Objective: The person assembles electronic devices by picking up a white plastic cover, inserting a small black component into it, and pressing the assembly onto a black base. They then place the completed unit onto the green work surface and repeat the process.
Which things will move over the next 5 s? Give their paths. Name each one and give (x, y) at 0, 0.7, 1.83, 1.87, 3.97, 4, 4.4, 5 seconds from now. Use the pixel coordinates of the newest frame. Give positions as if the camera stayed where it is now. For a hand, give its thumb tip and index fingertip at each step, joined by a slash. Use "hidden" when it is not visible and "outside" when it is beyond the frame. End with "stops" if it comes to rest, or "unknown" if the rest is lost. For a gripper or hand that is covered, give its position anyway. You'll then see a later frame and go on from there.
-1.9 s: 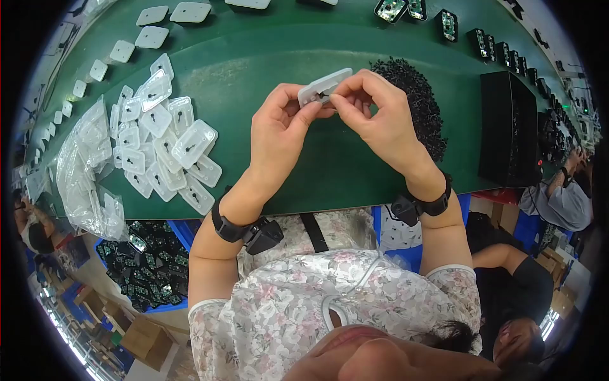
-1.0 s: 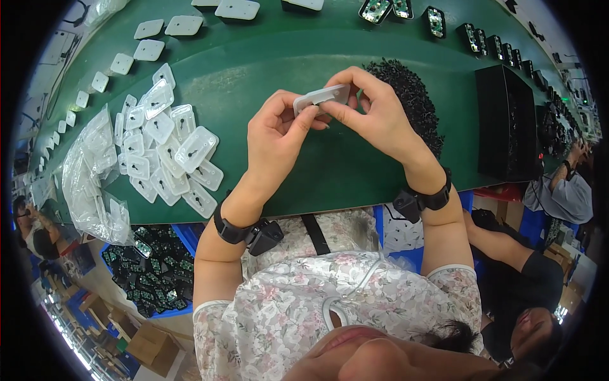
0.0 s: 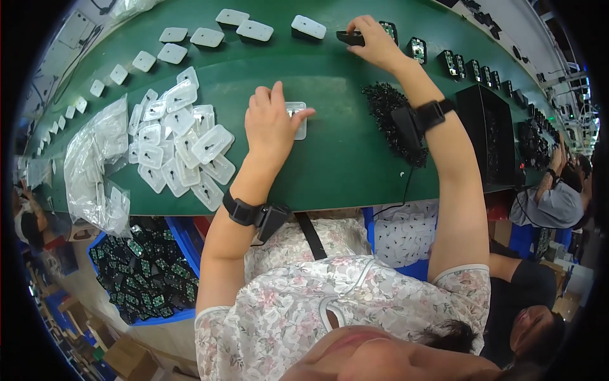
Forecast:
white plastic cover: (296, 121) (279, 129) hidden hidden (284, 110) (285, 110) (295, 80) (317, 39)
black base with circuit board: (350, 38) (330, 86) (276, 132) (276, 132) (275, 98) (276, 98) (283, 83) (293, 62)
small black pin: (291, 113) hidden hidden hidden (295, 101) (296, 99) hidden hidden
left hand: (305, 107)/(281, 85) (275, 142)/(273, 108) (264, 160)/(273, 127) (264, 159)/(273, 127) (286, 119)/(277, 114) (286, 116)/(280, 115) (279, 132)/(274, 118) (128, 191)/(129, 188)
right hand: (354, 47)/(349, 33) (339, 92)/(333, 73) (305, 131)/(283, 124) (305, 131)/(283, 123) (306, 98)/(301, 79) (306, 103)/(301, 82) (315, 63)/(315, 43) (327, 27)/(327, 21)

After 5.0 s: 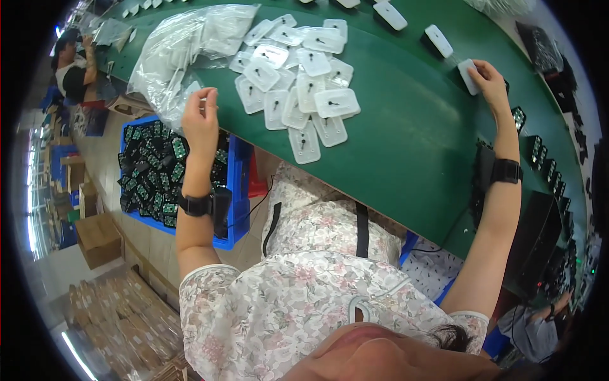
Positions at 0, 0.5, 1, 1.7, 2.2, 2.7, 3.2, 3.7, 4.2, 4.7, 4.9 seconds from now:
white plastic cover: hidden hidden hidden (444, 120) (444, 129) (443, 125) (436, 130) (437, 138) (446, 131) stops
black base with circuit board: (453, 85) (464, 75) stops
left hand: (212, 93)/(213, 91) (203, 92)/(192, 88) (203, 44)/(204, 49) (431, 111)/(442, 110) (430, 127)/(446, 126) (437, 138)/(444, 132) (432, 141)/(434, 134) (434, 139)/(437, 136) (435, 136)/(436, 125) (439, 138)/(440, 135) (437, 135)/(436, 134)
right hand: (468, 66)/(469, 61) (488, 65)/(487, 57) (513, 146)/(513, 137) (473, 135)/(478, 136) (474, 140)/(478, 140) (448, 138)/(445, 134) (445, 147)/(447, 143) (447, 146)/(449, 141) (453, 139)/(460, 141) (448, 139)/(453, 142) (443, 139)/(447, 143)

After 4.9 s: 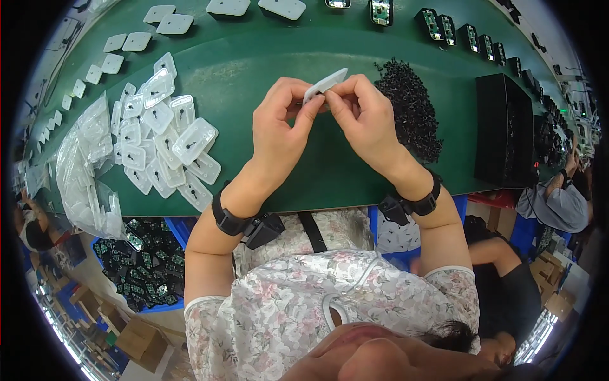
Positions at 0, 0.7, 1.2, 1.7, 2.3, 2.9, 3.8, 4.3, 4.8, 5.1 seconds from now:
white plastic cover: (325, 86) (333, 95) (297, 97) (299, 96) (286, 105) (290, 97) (296, 83) (290, 75) (239, 52) outside
black base with circuit board: (337, 3) (337, 3) outside (327, 25) (293, 94) (284, 110) (279, 73) (247, 69) (212, 67) outside
small black pin: (320, 93) (303, 92) (293, 91) (296, 93) hidden hidden (304, 74) (296, 62) hidden hidden
left hand: (316, 96)/(314, 95) (322, 100)/(322, 97) (283, 74)/(286, 70) (308, 102)/(287, 74) (254, 106)/(260, 67) (253, 132)/(281, 93) (291, 87)/(281, 79) (289, 81)/(290, 78) (297, 82)/(281, 63) (216, 141)/(195, 118)
right hand: (329, 94)/(336, 95) (332, 106)/(342, 98) outside (321, 30)/(329, 3) (321, 90)/(313, 64) (316, 107)/(294, 89) (310, 62)/(293, 49) (301, 74)/(297, 47) (272, 22)/(261, 17) outside

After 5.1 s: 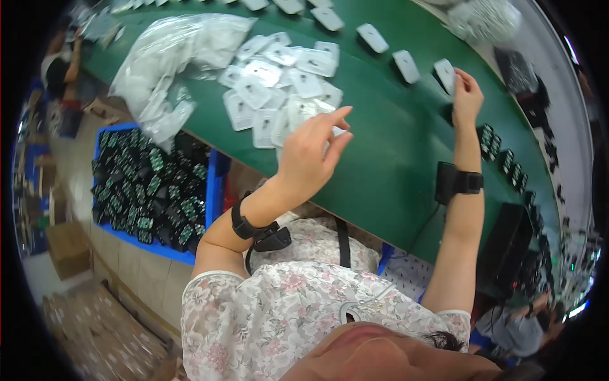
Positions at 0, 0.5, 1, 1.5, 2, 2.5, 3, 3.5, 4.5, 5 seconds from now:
white plastic cover: (445, 75) (440, 76) (460, 88) stops
white plastic cover: hidden hidden hidden (346, 93) (413, 150) (411, 148) (410, 154) (416, 154) (424, 159) (423, 157)
black base with circuit board: (437, 79) (431, 82) (452, 91) stops
left hand: (346, 138)/(347, 111) (166, 108)/(165, 97) (168, 116)/(168, 101) (338, 92)/(344, 66) (410, 140)/(417, 142) (407, 141)/(415, 138) (408, 156)/(412, 149) (409, 154)/(416, 143) (418, 158)/(416, 157) (415, 144)/(415, 148)
right hand: (456, 72)/(454, 67) (448, 71)/(447, 69) (474, 86)/(478, 77) (449, 150)/(454, 150) (449, 149)/(449, 144) (425, 160)/(431, 156) (429, 156)/(427, 152) (422, 161)/(425, 160) (423, 165)/(431, 160) (420, 161)/(425, 157)

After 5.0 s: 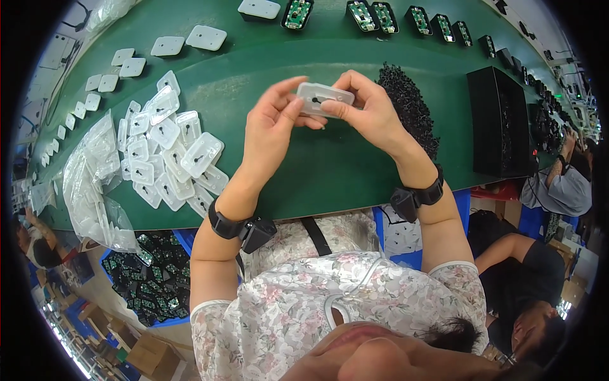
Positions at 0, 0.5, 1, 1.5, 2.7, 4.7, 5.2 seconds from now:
white plastic cover: (324, 100) (295, 112) (292, 104) (282, 118) hidden (249, 29) (249, 29)
black base with circuit board: (297, 13) (293, 18) (305, 37) (308, 105) (280, 125) (248, 42) (248, 42)
small black pin: (316, 100) (298, 105) hidden hidden hidden hidden hidden
left hand: (301, 95)/(308, 97) (290, 89)/(279, 86) (297, 121)/(283, 89) (269, 126)/(274, 99) (254, 142)/(273, 111) (113, 198)/(108, 200) (119, 171)/(119, 172)
right hand: (323, 107)/(330, 96) (299, 4)/outside (328, 37)/(315, 17) (327, 101)/(306, 83) (298, 126)/(285, 110) (301, 12)/outside (343, 69)/(332, 59)

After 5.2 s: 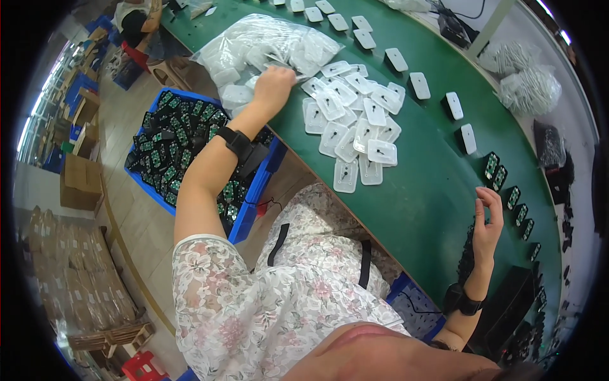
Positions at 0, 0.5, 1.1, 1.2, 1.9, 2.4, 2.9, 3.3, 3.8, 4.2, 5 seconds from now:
white plastic cover: hidden (332, 71) (465, 180) (459, 185) (447, 214) (452, 204) (457, 202) (457, 201) (457, 204) (430, 191) (436, 194)
black base with circuit board: (491, 166) (491, 166) (491, 166) (491, 166) (491, 166) (491, 166) (491, 166) (491, 166) (491, 166) (480, 144) (463, 204)
small black pin: hidden hidden hidden hidden (453, 205) (455, 202) (451, 203) (455, 202) (454, 201) (430, 186) hidden
left hand: (291, 78)/(288, 77) (327, 57)/(330, 63) (464, 177)/(460, 167) (459, 181)/(456, 171) (448, 205)/(453, 204) (446, 200)/(451, 188) (450, 203)/(450, 203) (452, 201)/(449, 200) (453, 192)/(452, 196) (437, 171)/(436, 170) (425, 186)/(445, 178)
right hand: (480, 200)/(480, 191) (494, 218)/(495, 210) (473, 216)/(479, 216) (470, 215)/(476, 216) (458, 209)/(461, 203) (457, 211)/(460, 211) (454, 208)/(456, 211) (462, 207)/(470, 206) (454, 205)/(460, 205) (467, 141)/(484, 137) (458, 214)/(468, 199)

